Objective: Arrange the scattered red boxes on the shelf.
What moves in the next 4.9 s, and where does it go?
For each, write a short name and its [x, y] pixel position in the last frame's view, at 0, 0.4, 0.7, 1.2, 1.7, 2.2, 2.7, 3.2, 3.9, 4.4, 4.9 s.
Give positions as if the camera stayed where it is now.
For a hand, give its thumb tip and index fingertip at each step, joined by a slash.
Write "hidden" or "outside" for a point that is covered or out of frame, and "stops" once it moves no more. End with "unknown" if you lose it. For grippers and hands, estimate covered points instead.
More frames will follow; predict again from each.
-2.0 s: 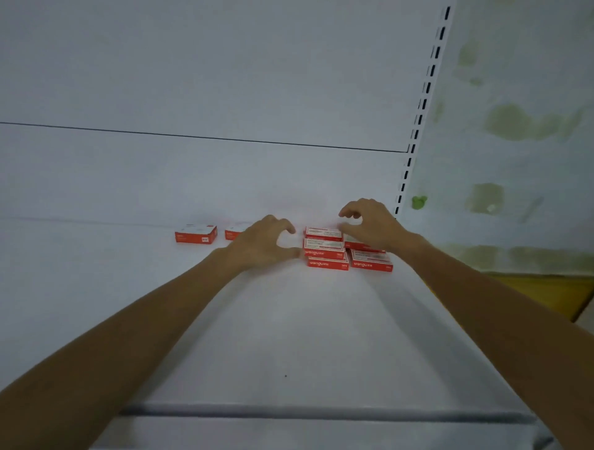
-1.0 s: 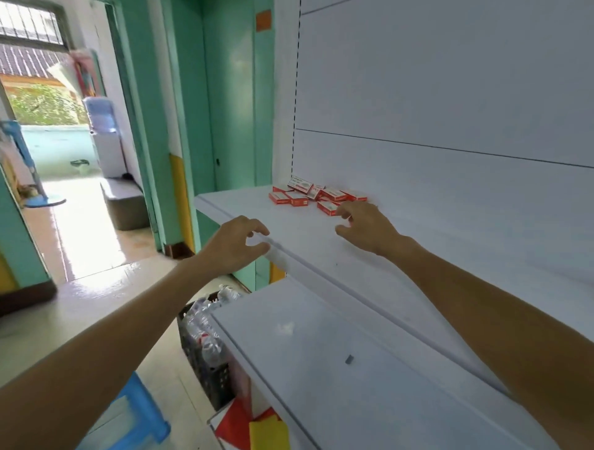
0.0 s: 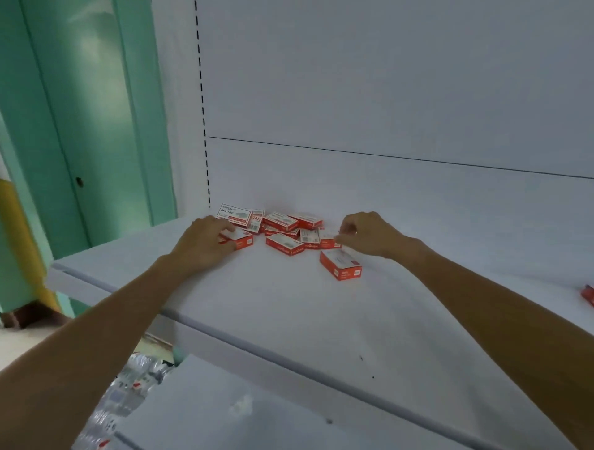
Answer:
thick red and white box: [239, 238] [245, 244] [250, 252] [288, 260] [538, 337] outside outside outside outside stops
thick red and white box: [341, 264] [318, 268] [307, 268] [371, 284] outside outside outside outside hidden hidden hidden
left hand: [238, 240]/[234, 230] [237, 245]/[245, 231] [247, 261]/[249, 245] [289, 273]/[292, 248] [566, 371]/[541, 330] outside outside outside [550, 299]/[515, 291] [265, 315]/[252, 307] [147, 328]/[149, 318]
right hand: [333, 238]/[342, 238] [302, 256]/[326, 260] [289, 266]/[310, 258] [355, 288]/[376, 274] outside outside outside outside [563, 271]/[548, 257] [317, 281]/[306, 260] [241, 282]/[240, 263]

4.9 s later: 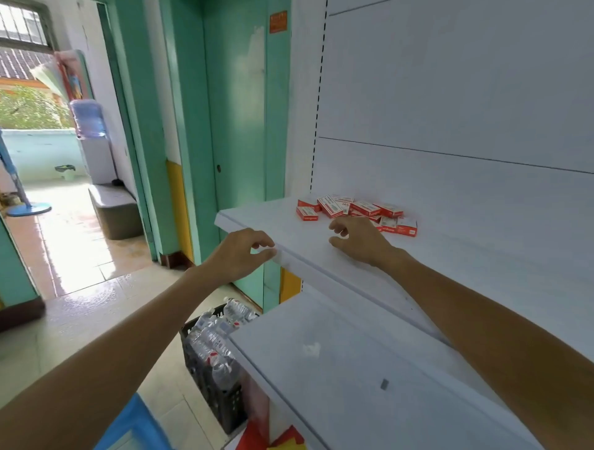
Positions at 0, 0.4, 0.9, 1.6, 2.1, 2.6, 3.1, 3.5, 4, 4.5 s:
flat red and white box: [307, 213] [307, 213] [307, 213] [309, 216] [338, 221] [496, 314] outside outside outside outside
flat red and white box: [331, 207] [331, 207] [331, 207] [334, 210] [404, 241] outside hidden hidden hidden outside
left hand: [273, 248]/[273, 245] [256, 229]/[259, 225] [298, 207]/[303, 202] [307, 218]/[311, 212] [336, 226]/[341, 217] [496, 330]/[509, 309] outside outside outside outside
right hand: [329, 237]/[330, 226] [308, 213]/[309, 205] [337, 202]/[339, 192] [328, 211]/[333, 199] [388, 243]/[398, 231] outside unknown

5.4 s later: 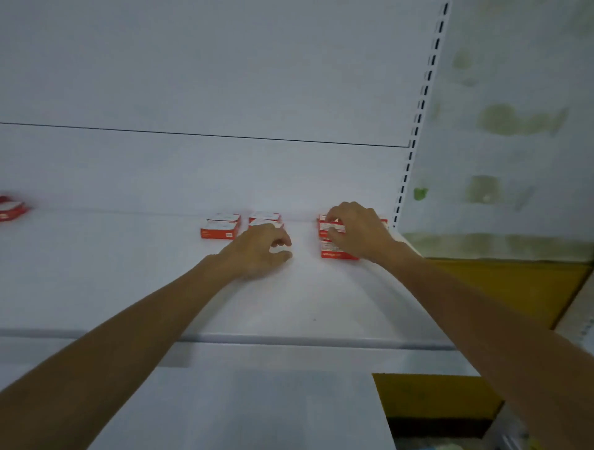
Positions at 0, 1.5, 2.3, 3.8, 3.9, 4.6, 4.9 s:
flat red and white box with barcode: outside outside outside [61, 284] [95, 299] [257, 262] [292, 236]
flat red and white box: outside outside outside [149, 305] [177, 322] [325, 276] [352, 236]
left hand: [292, 251]/[291, 243] outside outside [55, 295]/[73, 273] [89, 312]/[106, 289] [258, 270]/[264, 254] [294, 244]/[299, 231]
right hand: [328, 226]/[328, 218] outside outside [124, 313]/[159, 301] [151, 328]/[190, 321] [315, 280]/[333, 270] [344, 243]/[357, 234]

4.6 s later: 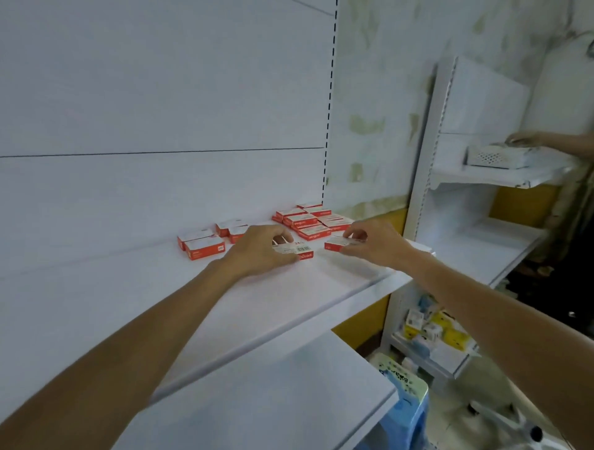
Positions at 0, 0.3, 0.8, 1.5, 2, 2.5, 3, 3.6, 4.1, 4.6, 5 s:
flat red and white box with barcode: [294, 250] [297, 226] [300, 196] [295, 211] stops
flat red and white box: [339, 244] [328, 215] [316, 190] hidden hidden hidden hidden hidden hidden hidden hidden
left hand: [300, 255]/[294, 243] [301, 231]/[297, 221] [304, 199]/[301, 192] [269, 214]/[266, 210] outside unknown
right hand: [338, 248]/[342, 238] [328, 221]/[330, 214] [313, 192]/[310, 189] [280, 196]/[273, 193] outside outside outside outside outside outside outside

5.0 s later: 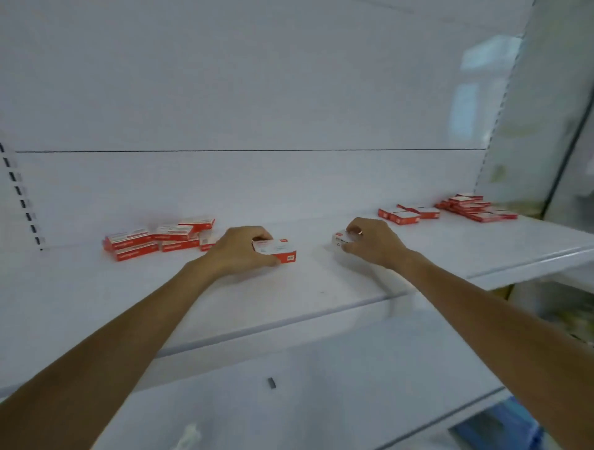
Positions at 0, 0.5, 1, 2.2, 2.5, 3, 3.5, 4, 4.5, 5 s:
thick red and white box: [276, 251] [445, 247] [481, 246] [421, 221] [414, 219] stops
thick red and white box: [344, 239] [510, 248] [535, 248] [441, 216] [434, 218] hidden hidden hidden hidden hidden
left hand: [280, 262]/[276, 246] [453, 255]/[439, 240] [489, 254]/[475, 239] [429, 227]/[409, 205] [421, 225]/[397, 208] [385, 226]/[367, 216] [262, 287]/[241, 274] [182, 304]/[170, 292] [143, 254]/[137, 244] [142, 241]/[124, 220]
right hand: [340, 242]/[347, 231] [510, 253]/[511, 241] [534, 252]/[529, 238] [441, 221]/[426, 202] [434, 224]/[416, 205] [395, 206]/[383, 190] [279, 250]/[259, 231] [214, 268]/[199, 256] [184, 237]/[181, 220] [166, 237]/[163, 226]

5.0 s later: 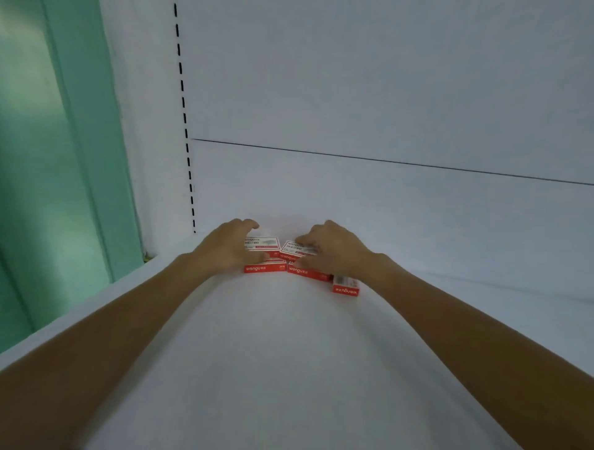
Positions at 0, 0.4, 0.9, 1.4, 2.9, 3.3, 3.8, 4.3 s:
flat red and white box: [263, 247] [261, 243] [394, 290] outside outside outside outside hidden
flat red and white box: [298, 251] [307, 244] [470, 307] outside outside outside hidden hidden
left hand: [268, 255]/[259, 225] [267, 254]/[262, 240] [400, 310]/[395, 283] outside outside outside outside outside
right hand: [293, 258]/[294, 242] [297, 250]/[302, 230] [459, 314]/[469, 290] outside outside outside outside outside/[589, 344]

